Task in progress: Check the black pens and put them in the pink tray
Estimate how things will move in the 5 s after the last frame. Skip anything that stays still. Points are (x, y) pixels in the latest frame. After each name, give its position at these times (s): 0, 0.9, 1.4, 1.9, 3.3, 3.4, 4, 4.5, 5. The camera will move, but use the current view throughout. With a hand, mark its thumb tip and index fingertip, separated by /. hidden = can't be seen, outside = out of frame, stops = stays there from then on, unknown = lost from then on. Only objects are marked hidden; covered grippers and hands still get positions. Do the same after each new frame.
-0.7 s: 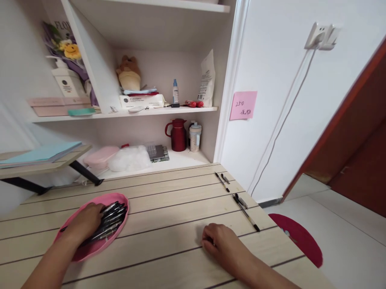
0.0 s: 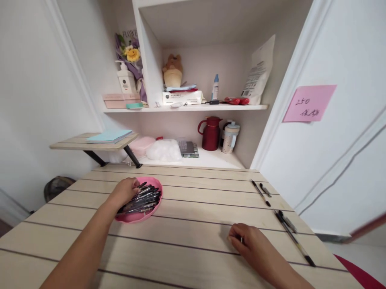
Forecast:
black gel pen: (131, 195) (199, 225) (199, 229) (201, 229) stops
clear and black pen cap: hidden hidden (217, 189) (251, 183) (251, 187) stops
left hand: (140, 190)/(141, 190) (208, 211)/(207, 214) (207, 214)/(209, 213) (209, 216)/(211, 215) (211, 218)/(213, 217) (211, 218)/(213, 218) (212, 217)/(209, 220) stops

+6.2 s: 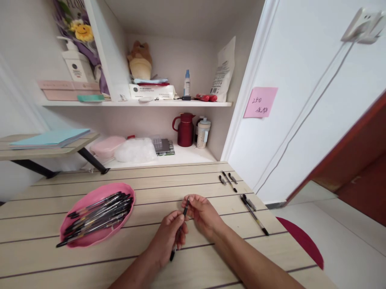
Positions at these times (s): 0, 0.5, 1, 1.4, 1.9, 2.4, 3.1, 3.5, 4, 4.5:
black gel pen: (179, 232) (179, 231) (179, 232) (179, 232) (179, 232) (179, 231) (180, 225) (178, 221) (222, 186) (227, 185)
small silver pen tip cone: (188, 201) (198, 198) (200, 201) (206, 203) hidden hidden hidden hidden hidden hidden
left hand: (186, 215)/(186, 222) (184, 215)/(187, 219) (184, 216)/(188, 220) (185, 215)/(187, 221) (185, 216)/(188, 220) (186, 215)/(188, 220) (181, 214)/(180, 212) (178, 212)/(176, 207) (176, 211)/(180, 206) (177, 211)/(181, 207)
right hand: (191, 198)/(188, 202) (200, 201)/(201, 205) (203, 204)/(203, 205) (209, 206)/(210, 210) (230, 188)/(232, 191) (230, 186)/(229, 187) (192, 226)/(197, 232) (187, 233)/(190, 236) (231, 197)/(228, 197) (233, 195)/(229, 194)

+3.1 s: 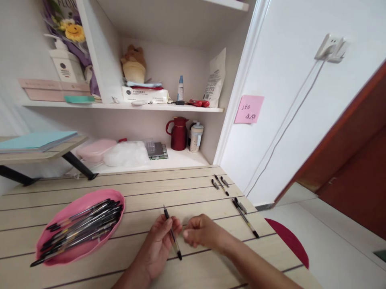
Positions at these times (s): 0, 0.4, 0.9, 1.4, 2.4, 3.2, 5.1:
black gel pen: (173, 233) (171, 229) (215, 190) (220, 190) stops
right hand: (185, 233)/(190, 239) (180, 241)/(183, 244) (223, 201)/(221, 201) (226, 199)/(222, 198) (223, 196)/(222, 197) (225, 196)/(226, 198) (187, 246)/(187, 248)

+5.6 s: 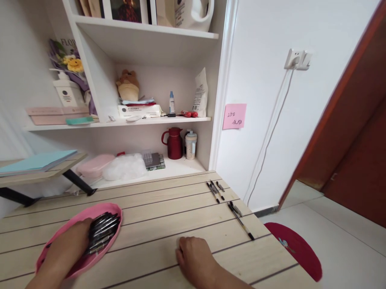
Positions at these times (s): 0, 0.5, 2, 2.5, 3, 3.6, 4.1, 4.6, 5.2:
black gel pen: hidden (98, 217) (183, 243) (172, 252) (170, 256) (171, 258) (169, 259) (170, 261) (170, 265)
clear and black pen cap: hidden hidden (191, 219) (187, 222) (185, 219) (183, 220) (187, 213) (233, 210) (230, 214)
right hand: (181, 251)/(182, 254) (182, 250)/(183, 255) (189, 217)/(187, 228) (185, 224)/(183, 224) (181, 228)/(179, 220) (180, 228)/(181, 218) (186, 221)/(188, 219) (240, 216)/(241, 217) (234, 220)/(235, 220)

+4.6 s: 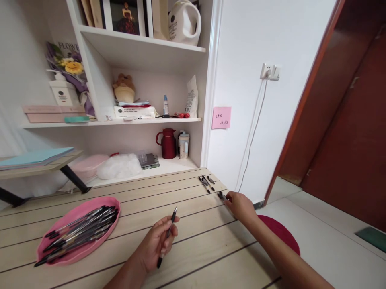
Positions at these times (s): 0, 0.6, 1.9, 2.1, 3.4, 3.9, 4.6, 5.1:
black gel pen: (167, 238) (168, 241) (168, 242) (168, 241) (169, 242) (169, 242) (167, 245) (168, 245)
left hand: (173, 223)/(177, 220) (173, 224)/(179, 222) (174, 226)/(180, 224) (175, 225)/(179, 224) (174, 226)/(180, 225) (175, 226)/(180, 228) (174, 225)/(175, 230) (175, 225)/(176, 231)
right hand: (227, 201)/(228, 202) (222, 206)/(224, 206) (230, 197)/(232, 200) (229, 198)/(231, 202) (222, 203)/(225, 204) (217, 200)/(220, 205) (173, 209)/(178, 217) (175, 212)/(176, 219)

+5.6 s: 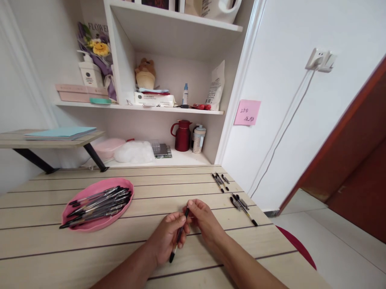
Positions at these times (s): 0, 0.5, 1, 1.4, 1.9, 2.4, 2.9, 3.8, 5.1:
black gel pen: (179, 235) (179, 234) (179, 235) (179, 235) (179, 233) (179, 233) (179, 233) (179, 232) (238, 210)
small silver pen tip cone: (188, 207) (189, 204) (188, 206) (187, 207) (198, 211) (207, 214) hidden hidden hidden
left hand: (187, 216)/(188, 223) (186, 215)/(187, 222) (186, 215)/(188, 222) (185, 216)/(188, 222) (185, 216)/(189, 221) (185, 216)/(189, 222) (185, 215)/(190, 221) (186, 215)/(190, 219) (194, 224)/(195, 221)
right hand: (192, 201)/(187, 208) (192, 202)/(187, 206) (191, 204)/(187, 205) (190, 204)/(188, 208) (207, 211)/(207, 212) (211, 219)/(209, 214) (238, 211)/(239, 213) (246, 209)/(249, 214) (246, 220)/(247, 227)

